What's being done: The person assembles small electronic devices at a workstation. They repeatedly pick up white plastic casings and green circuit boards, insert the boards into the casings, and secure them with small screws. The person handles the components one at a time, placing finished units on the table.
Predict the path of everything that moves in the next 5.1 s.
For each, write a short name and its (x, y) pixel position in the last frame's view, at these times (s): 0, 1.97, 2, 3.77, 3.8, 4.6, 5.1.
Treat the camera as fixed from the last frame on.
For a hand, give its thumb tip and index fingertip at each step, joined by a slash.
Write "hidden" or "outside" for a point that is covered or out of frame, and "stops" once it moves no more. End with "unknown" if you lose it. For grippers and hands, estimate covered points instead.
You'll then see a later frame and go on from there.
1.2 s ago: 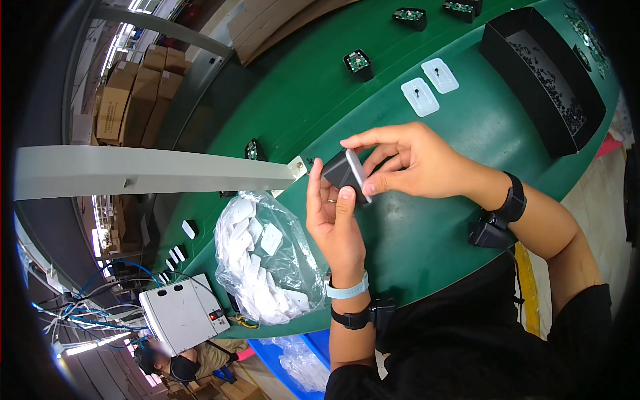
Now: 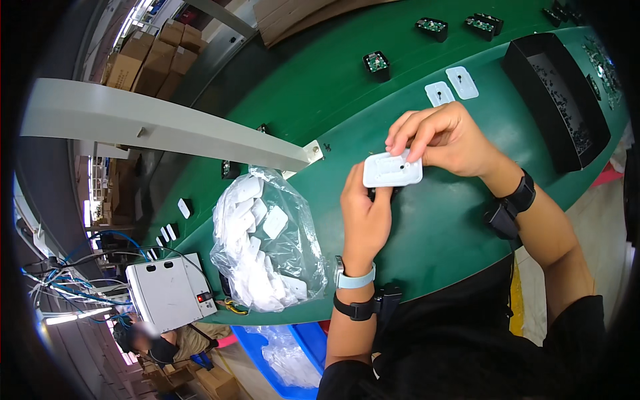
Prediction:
white plastic cover: (392, 171) (386, 193) (386, 193) (384, 179) (383, 179) (374, 175) (376, 173)
black housing with circuit board: (372, 192) (376, 165) stops
small black button piece: (401, 168) hidden hidden (391, 174) (391, 174) (382, 172) (379, 173)
left hand: (383, 174)/(385, 162) (392, 177)/(393, 171) (391, 178)/(392, 171) (394, 181)/(379, 159) (393, 181)/(379, 159) (382, 180)/(364, 160) (376, 181)/(354, 159)
right hand: (411, 163)/(414, 163) (408, 178)/(405, 172) (407, 179)/(406, 172) (400, 169)/(404, 171) (400, 169)/(404, 172) (391, 168)/(392, 163) (388, 171)/(380, 161)

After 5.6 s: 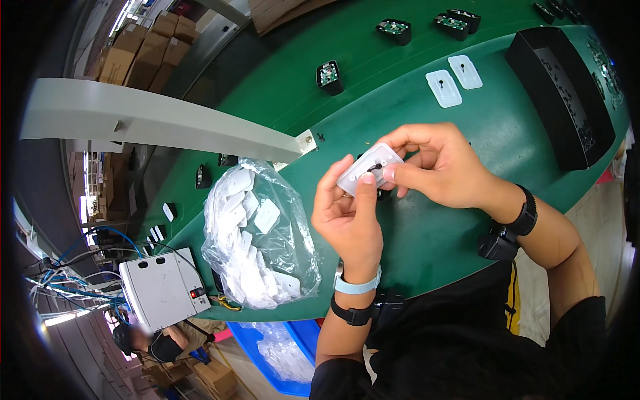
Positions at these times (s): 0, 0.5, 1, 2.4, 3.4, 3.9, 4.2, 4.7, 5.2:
white plastic cover: (369, 169) (377, 167) (402, 127) (407, 160) (379, 161) (375, 162) (368, 161) (358, 162) (371, 169)
black housing with circuit board: (382, 192) (382, 192) (382, 192) (364, 180) (355, 169) (361, 168) (355, 164) (350, 167) (356, 158)
small black button piece: (376, 167) (380, 168) (404, 120) (403, 154) (379, 158) hidden hidden hidden (374, 164)
left hand: (366, 176)/(345, 155) (371, 172)/(361, 157) (336, 184)/(324, 171) (361, 189)/(354, 148) (367, 188)/(334, 151) (371, 192)/(341, 158) (367, 186)/(335, 154) (362, 189)/(336, 160) (352, 178)/(350, 151)
right hand: (388, 170)/(374, 158) (389, 175)/(382, 156) (417, 144)/(382, 96) (429, 169)/(373, 136) (386, 190)/(364, 137) (383, 195)/(363, 144) (382, 188)/(372, 149) (375, 194)/(365, 152) (378, 178)/(363, 138)

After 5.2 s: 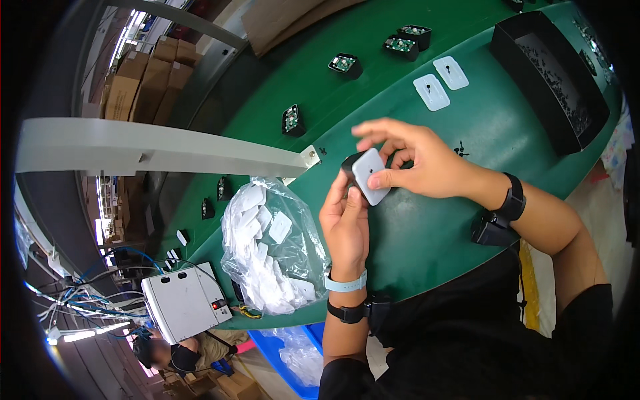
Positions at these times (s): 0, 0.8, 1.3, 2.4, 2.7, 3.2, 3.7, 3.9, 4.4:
white plastic cover: (371, 176) (340, 164) (308, 110) (291, 126) stops
black housing with circuit board: (352, 168) (340, 122) (335, 103) hidden hidden hidden hidden hidden hidden
white plastic cover: hidden hidden hidden (324, 200) (379, 163) (379, 167) (381, 171) (386, 172) (391, 170)
small black button piece: hidden hidden hidden hidden (422, 159) (394, 170) (392, 174) (391, 174) (385, 166)
left hand: (352, 185)/(350, 161) (359, 166)/(348, 152) (371, 168)/(368, 162) (327, 202)/(304, 179) (371, 165)/(369, 151) (381, 174)/(361, 143) (379, 175)/(363, 146) (385, 176)/(367, 146) (387, 174)/(387, 163)
right hand: (374, 184)/(358, 149) (362, 148)/(349, 125) (326, 98)/(319, 76) (466, 157)/(464, 156) (433, 162)/(435, 157) (404, 167)/(403, 161) (411, 177)/(401, 172) (408, 173)/(401, 168) (399, 169)/(401, 163)

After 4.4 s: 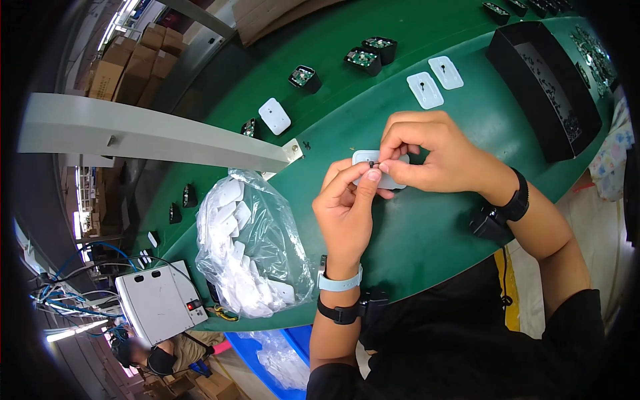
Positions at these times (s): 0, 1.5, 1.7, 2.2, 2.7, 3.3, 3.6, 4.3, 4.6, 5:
white plastic cover: (379, 168) (384, 169) (377, 168) (380, 170) (375, 164) (395, 145) (414, 137) (364, 171) (355, 176) (351, 175)
black housing with circuit board: (174, 213) (174, 213) (174, 213) (174, 213) (174, 213) (171, 219) (170, 221) (321, 216) (338, 186) (337, 186)
small black button piece: (373, 164) hidden (388, 163) (389, 168) (377, 168) (387, 141) (404, 127) (368, 166) hidden hidden
left hand: (375, 173)/(375, 161) (384, 177)/(384, 165) (377, 178)/(370, 159) (385, 180)/(365, 151) (361, 169)/(357, 157) (163, 223)/(153, 225) (173, 218)/(167, 224) (325, 235)/(297, 192) (354, 201)/(334, 163) (354, 203)/(335, 163)
right hand: (388, 167)/(391, 161) (402, 176)/(406, 170) (405, 164)/(408, 157) (403, 164)/(397, 146) (385, 205)/(354, 141) (404, 160)/(363, 118) (426, 143)/(379, 104) (383, 190)/(345, 143) (378, 207)/(341, 156) (375, 204)/(343, 157)

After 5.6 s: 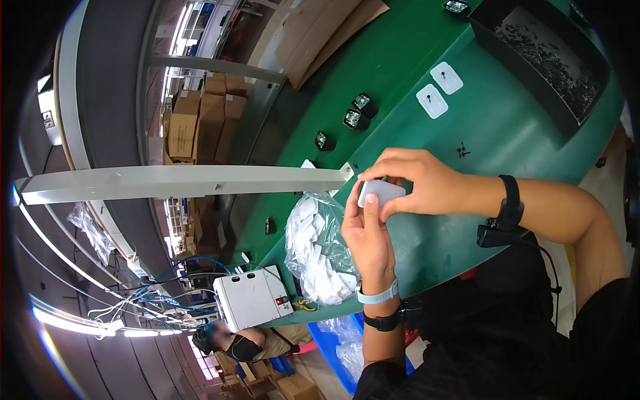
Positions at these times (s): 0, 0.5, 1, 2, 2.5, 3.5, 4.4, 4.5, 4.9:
white plastic cover: (381, 193) (379, 204) (280, 202) (267, 217) stops
black housing with circuit board: (366, 195) (375, 193) (282, 207) (271, 215) stops
white plastic cover: hidden hidden hidden hidden hidden (386, 190) (390, 197) (389, 198) (400, 177)
small black button piece: hidden hidden hidden hidden hidden (389, 187) (390, 195) (389, 197) (400, 180)
left hand: (366, 196)/(361, 180) (376, 206)/(359, 190) (272, 203)/(273, 200) (330, 250)/(323, 243) (311, 208)/(306, 204) (399, 194)/(378, 176) (383, 202)/(395, 180) (384, 204)/(395, 182) (257, 232)/(259, 231)
right hand: (384, 212)/(364, 180) (389, 214)/(368, 188) (425, 129)/(416, 130) (464, 141)/(464, 140) (436, 165)/(436, 162) (397, 188)/(401, 179) (402, 217)/(371, 181) (402, 217)/(371, 182) (412, 190)/(388, 157)

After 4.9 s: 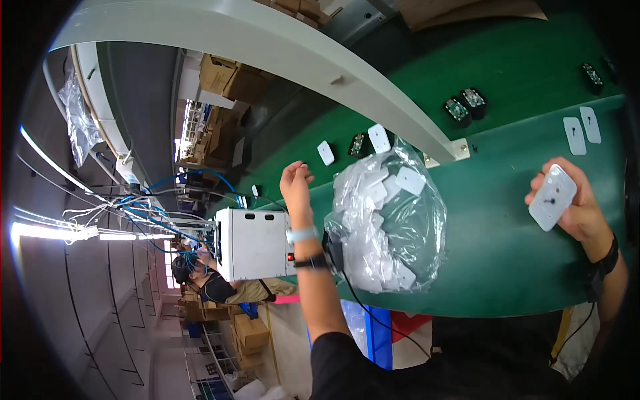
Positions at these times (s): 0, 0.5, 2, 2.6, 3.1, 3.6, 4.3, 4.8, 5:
white plastic cover: (552, 197) (561, 187) (517, 217) (526, 220) (525, 219) (519, 225) (531, 216) (528, 215) (526, 213)
black housing with circuit board: (299, 169) (286, 165) (506, 251) (505, 247) (506, 242) (509, 253) (503, 230) (524, 217) (528, 215)
small black button piece: (551, 201) (559, 189) (528, 224) (528, 215) (528, 219) (521, 223) (532, 209) hidden hidden
left hand: (303, 166)/(303, 165) (275, 170)/(275, 171) (521, 230)/(518, 225) (519, 230)/(519, 224) (520, 226)/(518, 223) (505, 223)/(511, 216) (481, 231)/(483, 200) (519, 229)/(504, 190) (519, 226)/(505, 190)
right hand: (566, 222)/(542, 166) (572, 214)/(551, 157) (534, 231)/(540, 223) (544, 216)/(543, 203) (539, 220)/(533, 202) (535, 252)/(525, 207) (538, 221)/(519, 178) (531, 235)/(520, 191) (527, 236)/(519, 190)

